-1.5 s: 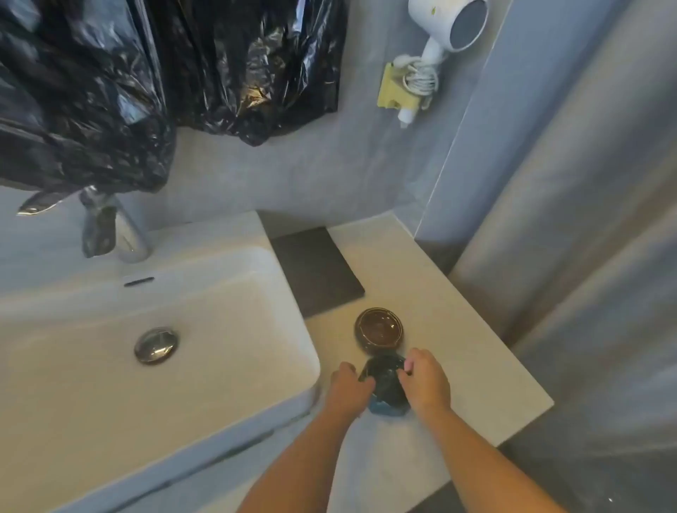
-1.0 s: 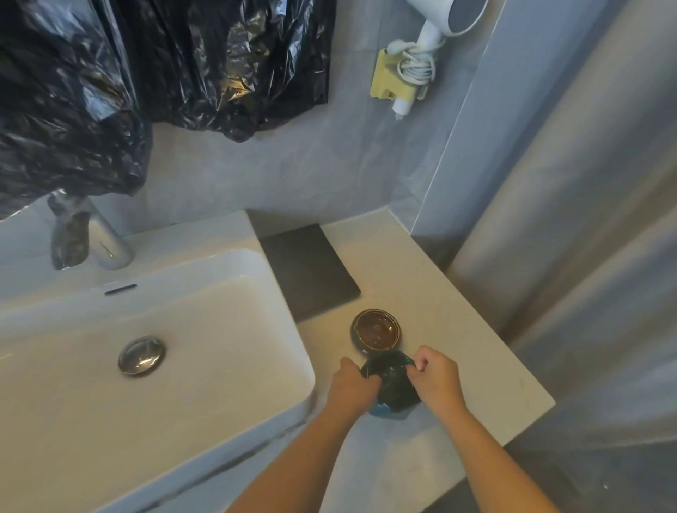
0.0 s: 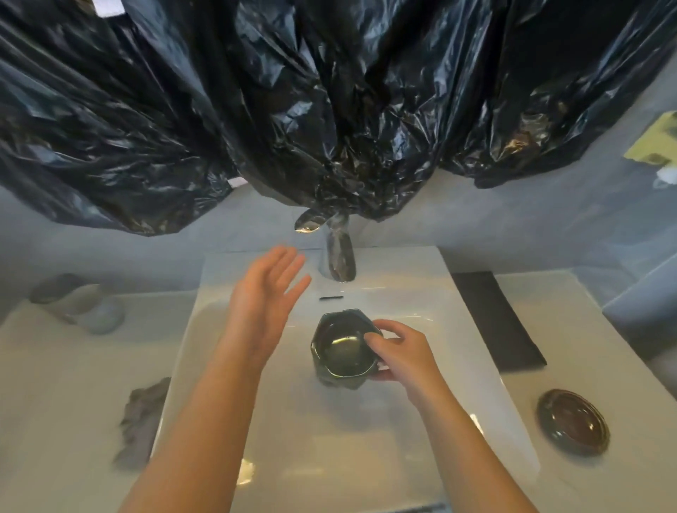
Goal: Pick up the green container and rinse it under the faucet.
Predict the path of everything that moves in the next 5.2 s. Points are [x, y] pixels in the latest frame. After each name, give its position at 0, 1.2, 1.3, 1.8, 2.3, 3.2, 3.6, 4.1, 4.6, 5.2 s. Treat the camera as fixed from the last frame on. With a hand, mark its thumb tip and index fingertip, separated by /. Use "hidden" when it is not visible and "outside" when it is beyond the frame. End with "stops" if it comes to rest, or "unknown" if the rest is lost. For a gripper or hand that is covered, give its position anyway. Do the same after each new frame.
green hexagonal container: [345, 348] [341, 328] [342, 329] [320, 328] [325, 332] [341, 332] [340, 332] [350, 332] [343, 328] [331, 331]
left hand: [279, 257]/[288, 251] [291, 300]/[310, 283] [319, 345]/[335, 334] [324, 377]/[333, 362] [344, 348]/[338, 338] [353, 352]/[351, 332] [349, 344]/[348, 321] [367, 361]/[354, 333] [358, 362]/[338, 355] [334, 324]/[344, 316]
right hand: [365, 339]/[367, 323] [359, 314]/[363, 303] [359, 316]/[360, 305] [334, 317]/[329, 308] [334, 316]/[320, 312] [345, 303]/[331, 325] [349, 305]/[336, 328] [361, 304]/[337, 309] [358, 304]/[331, 311] [337, 310]/[325, 308]

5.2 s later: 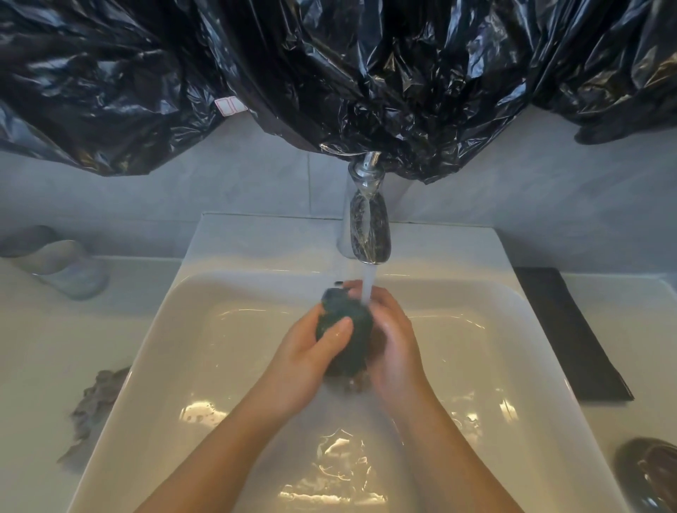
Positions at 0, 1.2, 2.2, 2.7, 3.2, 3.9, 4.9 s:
green hexagonal container: [345, 330] [370, 335] [359, 346] [358, 320] [362, 324] [368, 323] [370, 321]
left hand: [351, 321]/[365, 311] [361, 294]/[340, 298] [352, 279]/[364, 314] [350, 293]/[372, 292] [361, 296]/[384, 305] [382, 365]/[372, 337] [370, 367]/[350, 355]
right hand: [357, 301]/[340, 296] [389, 306]/[362, 316] [373, 299]/[355, 314] [366, 292]/[365, 268] [363, 283]/[337, 290] [396, 292]/[354, 296] [387, 289]/[359, 287]

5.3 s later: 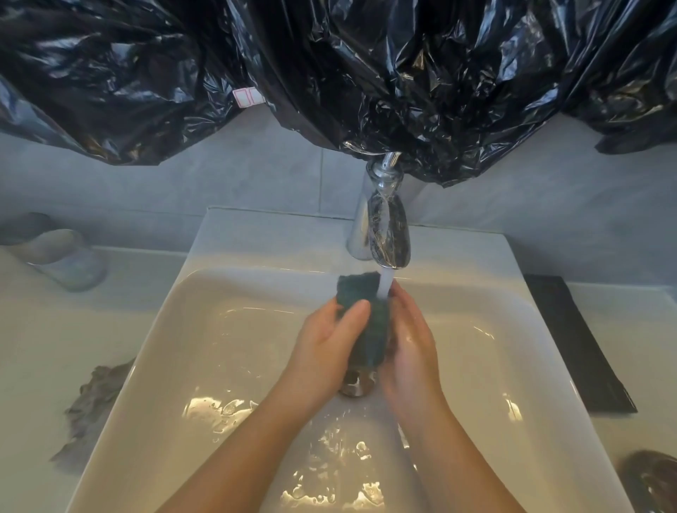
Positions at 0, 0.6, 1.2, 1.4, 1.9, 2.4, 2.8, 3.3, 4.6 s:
green hexagonal container: [364, 319] [340, 333] [370, 337] [372, 329] [369, 336] [372, 331] [365, 333] [377, 336] [377, 330]
left hand: [369, 303]/[382, 313] [340, 310]/[354, 309] [372, 337]/[389, 317] [372, 316]/[383, 305] [358, 302]/[378, 314] [359, 282]/[390, 301] [351, 284]/[381, 307] [376, 302]/[395, 312] [379, 371]/[384, 355]
right hand: [382, 295]/[368, 285] [365, 312]/[373, 326] [388, 302]/[396, 327] [379, 317]/[371, 277] [368, 309]/[354, 294] [370, 311]/[369, 277] [363, 315]/[360, 280] [384, 309]/[365, 286] [405, 303]/[362, 298]

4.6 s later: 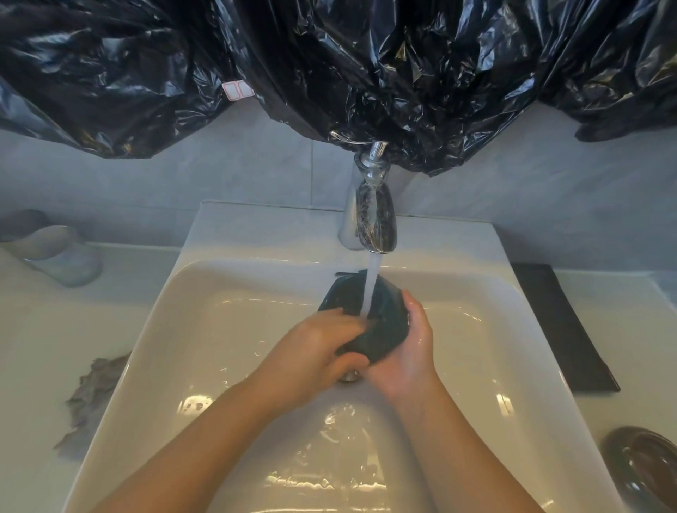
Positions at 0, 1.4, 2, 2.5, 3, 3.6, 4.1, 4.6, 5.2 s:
green hexagonal container: [368, 315] [369, 313] [370, 319] [358, 309] [348, 319] [349, 328] [342, 332] [339, 331] [339, 320]
left hand: [371, 354]/[375, 339] [383, 354]/[362, 355] [370, 373]/[382, 344] [373, 354]/[359, 347] [307, 301]/[326, 278] [325, 309]/[327, 292] [322, 309]/[334, 315] [326, 301]/[333, 312] [327, 281]/[362, 293]
right hand: [395, 289]/[354, 285] [400, 296]/[366, 280] [393, 293]/[352, 291] [386, 296]/[347, 287] [368, 292]/[347, 296] [368, 327]/[352, 297] [359, 315]/[346, 286] [349, 371]/[353, 360] [328, 358]/[356, 355]

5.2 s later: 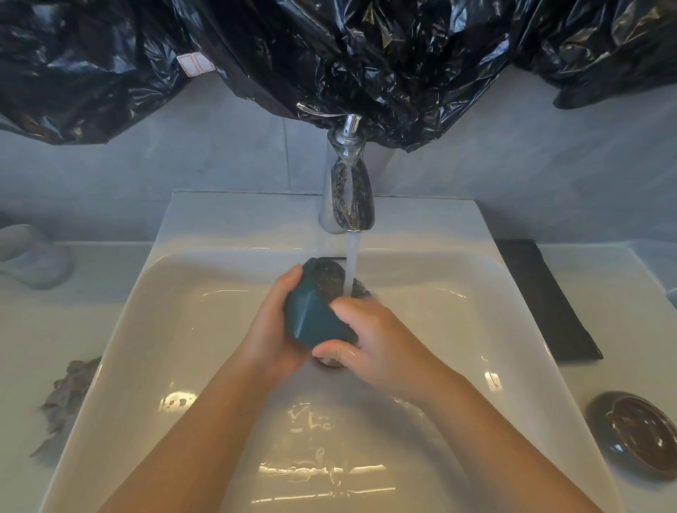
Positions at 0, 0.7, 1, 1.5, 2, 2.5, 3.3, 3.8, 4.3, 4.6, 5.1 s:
green hexagonal container: [320, 305] [314, 304] [324, 297] [317, 301] [332, 316] [348, 324] [344, 318] [349, 317] [345, 302] [328, 308] [340, 318]
left hand: [306, 266]/[343, 276] [283, 265]/[338, 271] [301, 265]/[349, 274] [294, 269]/[338, 281] [309, 278]/[359, 289] [316, 282]/[346, 290] [313, 284]/[302, 298] [359, 376]/[366, 329] [366, 330]/[345, 329] [296, 268]/[333, 276] [301, 283]/[328, 290]
right hand: [311, 344]/[340, 339] [324, 337]/[344, 334] [320, 326]/[343, 327] [324, 310]/[344, 332] [350, 304]/[326, 324] [368, 294]/[367, 299] [353, 301]/[351, 281] [357, 300]/[346, 291] [366, 279]/[323, 283] [332, 286]/[334, 259] [355, 277]/[338, 291]

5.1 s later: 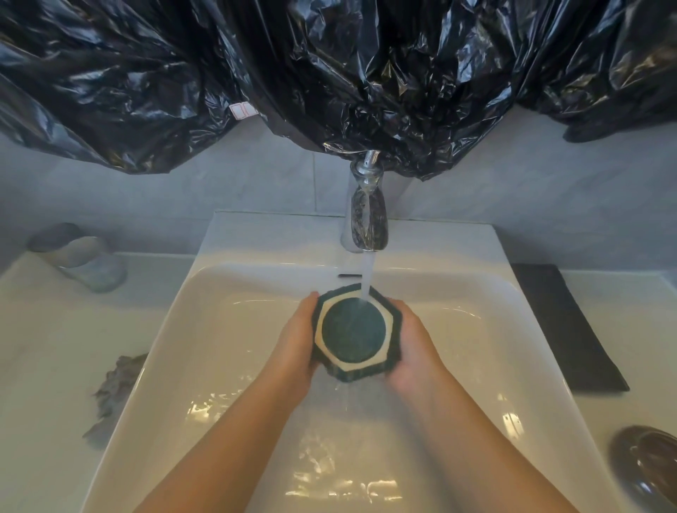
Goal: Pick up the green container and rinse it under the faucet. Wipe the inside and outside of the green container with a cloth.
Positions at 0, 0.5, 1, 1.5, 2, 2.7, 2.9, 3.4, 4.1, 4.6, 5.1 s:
green hexagonal container: [355, 331] [359, 321] [359, 328] [344, 333] [335, 337] [293, 354] [285, 356] [319, 340] [342, 335] [359, 330] [359, 337]
gray cloth: [114, 398] [114, 398] [114, 398] [114, 398] [114, 398] [134, 381] [140, 380] [260, 329] [342, 364] [352, 365] [344, 362]
chrome faucet lever: [347, 149] [345, 148] [333, 165] stops
left hand: [321, 296]/[346, 304] [327, 210]/[319, 140] [316, 290]/[303, 274] [313, 303]/[347, 307] [343, 363]/[341, 351] [143, 404]/[141, 370] [145, 411]/[150, 365] [254, 357]/[258, 293] [349, 377]/[347, 347] [374, 377]/[370, 341] [372, 375]/[368, 346]
right hand: [371, 293]/[355, 306] [388, 277]/[359, 283] [384, 300]/[350, 305] [382, 319]/[350, 323] [351, 304]/[331, 328] [308, 349]/[308, 334] [293, 351]/[303, 333] [328, 325]/[332, 310] [352, 324]/[357, 299] [382, 300]/[336, 311] [366, 308]/[341, 308]

